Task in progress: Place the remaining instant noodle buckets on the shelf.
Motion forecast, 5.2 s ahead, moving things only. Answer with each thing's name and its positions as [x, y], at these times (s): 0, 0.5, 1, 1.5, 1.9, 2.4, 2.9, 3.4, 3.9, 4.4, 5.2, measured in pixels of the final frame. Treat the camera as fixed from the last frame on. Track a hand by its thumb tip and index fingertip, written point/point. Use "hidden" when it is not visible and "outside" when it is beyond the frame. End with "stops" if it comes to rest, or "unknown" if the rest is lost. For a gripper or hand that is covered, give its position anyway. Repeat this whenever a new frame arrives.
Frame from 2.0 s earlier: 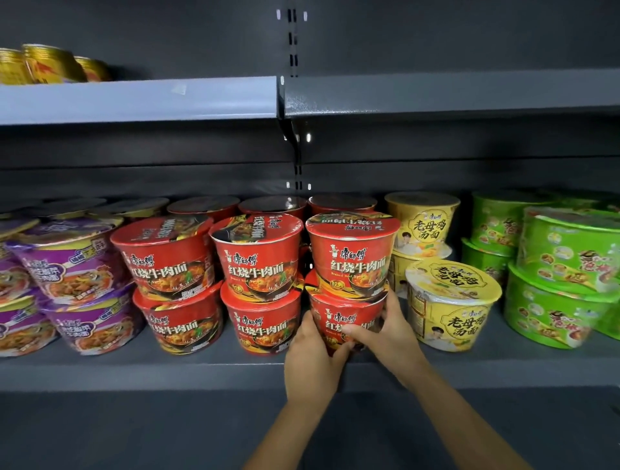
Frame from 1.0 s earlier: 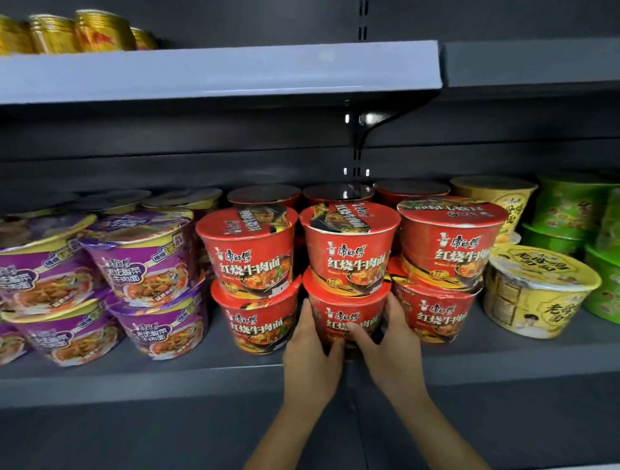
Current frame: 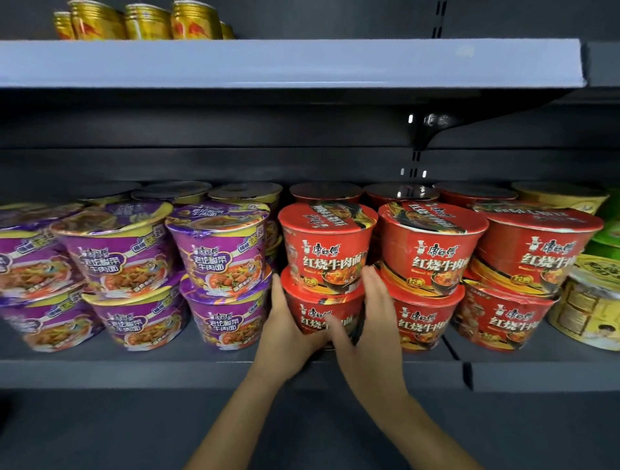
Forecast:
purple instant noodle bucket: [120, 250] [120, 250] [120, 250] [120, 250] [120, 250] [120, 250] [126, 248] [133, 249] [120, 250] stops
purple instant noodle bucket: [141, 320] [141, 320] [141, 320] [141, 320] [141, 320] [141, 320] [128, 316] [135, 317] stops
left hand: [340, 333]/[287, 270] [350, 323]/[292, 271] [290, 344]/[270, 313] [218, 345]/[189, 301] [245, 327]/[197, 279] [222, 333]/[197, 302] [144, 331]/[106, 314] [155, 325]/[113, 303] [34, 323]/outside [55, 312]/[2, 303] outside/[70, 460]
right hand: [321, 312]/[362, 261] [306, 270]/[378, 230] [278, 308]/[334, 255] [196, 285]/[267, 245] [203, 286]/[254, 246] [204, 305]/[264, 258] [87, 291]/[163, 233] [105, 278]/[179, 229] [81, 338]/[125, 264] [119, 380]/[133, 308] outside/[210, 446]

